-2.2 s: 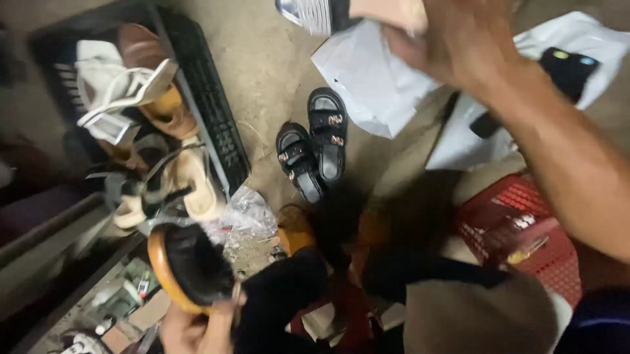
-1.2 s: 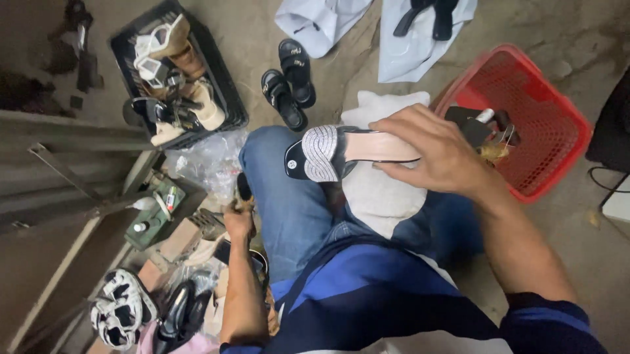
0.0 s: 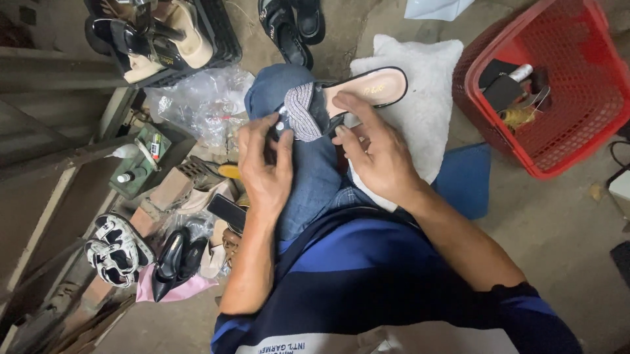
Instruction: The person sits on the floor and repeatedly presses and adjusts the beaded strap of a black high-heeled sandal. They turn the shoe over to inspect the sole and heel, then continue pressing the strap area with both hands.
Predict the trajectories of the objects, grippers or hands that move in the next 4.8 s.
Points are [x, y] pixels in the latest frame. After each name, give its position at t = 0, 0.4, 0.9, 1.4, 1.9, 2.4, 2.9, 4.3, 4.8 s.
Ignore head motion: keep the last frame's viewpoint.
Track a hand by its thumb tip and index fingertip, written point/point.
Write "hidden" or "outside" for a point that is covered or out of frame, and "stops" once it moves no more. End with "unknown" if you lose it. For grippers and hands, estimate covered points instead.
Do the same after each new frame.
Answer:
black heeled sandal with beaded strap: [335, 102] [333, 102] [331, 105] [342, 119] [344, 119] [342, 113] [341, 113] [344, 122] [344, 124]
left hand: [286, 130]/[276, 115] [292, 130]/[263, 106] [300, 139]/[264, 111] [299, 152]/[289, 139] [304, 150]/[297, 137] [298, 146]/[294, 133] [296, 146]/[291, 133] stops
right hand: [345, 129]/[343, 97] [339, 126]/[334, 92] [337, 124]/[332, 99] [335, 139]/[332, 130] [332, 146]/[323, 135] [332, 139]/[321, 132] [325, 133]/[316, 138] [327, 137]/[316, 132] [326, 138]/[313, 138]

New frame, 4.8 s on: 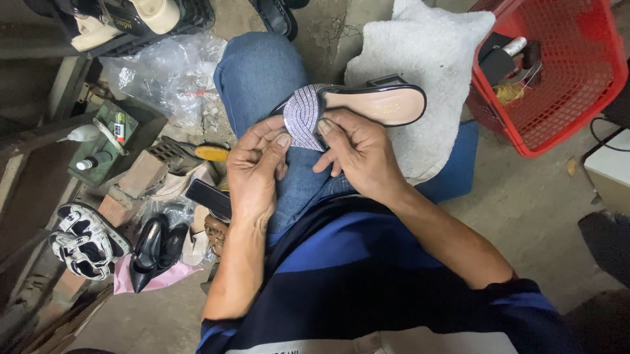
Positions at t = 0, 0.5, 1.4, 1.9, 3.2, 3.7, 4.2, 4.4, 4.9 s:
black heeled sandal with beaded strap: [343, 106] [338, 117] [328, 108] [351, 102] [359, 120] [360, 123] [357, 123] [355, 121] [359, 105]
left hand: [287, 136]/[282, 120] [286, 142]/[279, 124] [258, 121]/[229, 79] [345, 147]/[331, 88] [355, 176]/[324, 106] [359, 181]/[324, 109] [354, 181]/[322, 107] [353, 182]/[321, 104] [310, 109]/[317, 62]
right hand: [324, 124]/[309, 123] [321, 141]/[306, 135] [343, 125]/[336, 93] [369, 125]/[406, 60] [365, 97]/[381, 98] [374, 98]/[384, 96] [378, 76]/[378, 78] [369, 86]/[377, 83] [383, 104]/[406, 86]

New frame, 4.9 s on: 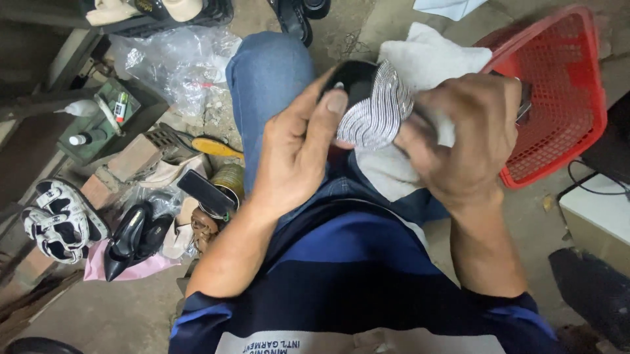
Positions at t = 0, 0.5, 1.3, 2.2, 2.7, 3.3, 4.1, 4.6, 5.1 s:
black heeled sandal with beaded strap: [379, 110] [386, 95] [400, 102] [399, 107] [370, 112] [330, 107] [307, 190] [339, 157] [335, 165]
left hand: [337, 107]/[345, 66] [353, 118]/[352, 86] [369, 131]/[369, 94] [369, 139]/[368, 127] [342, 142]/[340, 144] [284, 134]/[286, 135] [247, 138]/[263, 141] [301, 144]/[286, 115] [305, 116]/[298, 107]
right hand: [400, 113]/[424, 99] [400, 118]/[392, 109] [415, 126]/[408, 113] [397, 139]/[388, 123] [368, 144]/[355, 131] [331, 140]/[317, 121] [306, 223]/[327, 168] [352, 177]/[361, 156] [345, 179]/[341, 177]

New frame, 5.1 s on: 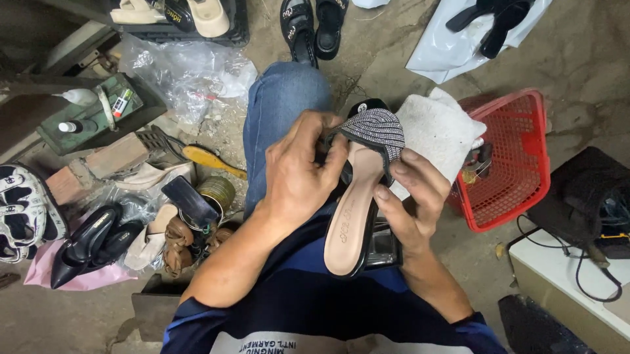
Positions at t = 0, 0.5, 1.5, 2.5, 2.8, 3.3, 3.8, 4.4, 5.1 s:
black heeled sandal with beaded strap: [364, 179] [376, 179] [393, 196] [392, 206] [394, 209] [392, 207] [411, 177] [374, 131] [382, 131]
left hand: [341, 134]/[338, 125] [357, 147]/[348, 121] [367, 155]/[367, 136] [361, 163]/[360, 143] [375, 165]/[372, 139] [370, 147]/[371, 133] [362, 141]/[362, 111] [363, 135]/[360, 108] [329, 146]/[336, 129]
right hand: [371, 192]/[372, 189] [395, 184]/[402, 179] [372, 218]/[417, 176] [367, 228]/[405, 186] [371, 229]/[410, 187] [388, 204]/[403, 161] [395, 200]/[442, 149] [438, 162]/[392, 127] [469, 132]/[444, 122]

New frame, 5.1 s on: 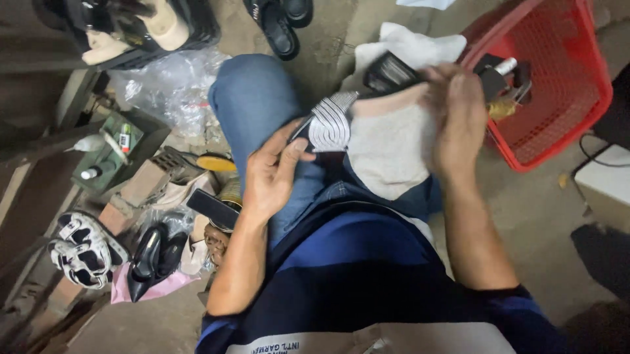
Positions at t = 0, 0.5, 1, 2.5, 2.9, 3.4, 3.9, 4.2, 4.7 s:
black heeled sandal with beaded strap: [356, 108] [361, 101] [371, 106] [377, 108] [385, 111] [293, 134] [287, 183] [274, 168] [270, 175]
left hand: [301, 143]/[305, 122] [324, 132]/[326, 115] [349, 137]/[349, 120] [348, 144]/[351, 126] [326, 182]/[324, 114] [267, 183]/[315, 133] [263, 212]/[289, 133] [267, 234]/[296, 151] [277, 240]/[282, 172]
right hand: [461, 81]/[433, 73] [352, 124]/[351, 125] [378, 118]/[368, 124] [373, 112]/[368, 121] [333, 165]/[360, 164] [306, 186]/[327, 175] [323, 188]/[324, 195] [295, 201]/[305, 193] [297, 203]/[294, 199]

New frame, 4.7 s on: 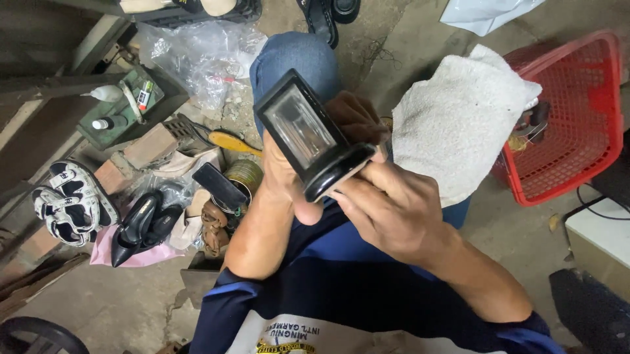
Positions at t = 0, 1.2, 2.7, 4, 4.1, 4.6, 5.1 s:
black heeled sandal with beaded strap: [323, 149] [436, 117] [485, 167] [466, 168] [462, 168] [425, 160] [424, 160]
left hand: [322, 217]/[344, 148] [451, 100]/[457, 130] [489, 166]/[500, 135] [446, 182]/[440, 180] [445, 181]/[435, 181] [413, 168]/[403, 169] [404, 171]/[399, 168]
right hand: [340, 186]/[337, 181] [380, 165]/[385, 154] [478, 177]/[477, 171] [451, 186]/[443, 178] [447, 185]/[440, 178] [417, 171]/[409, 159] [417, 170]/[411, 162]

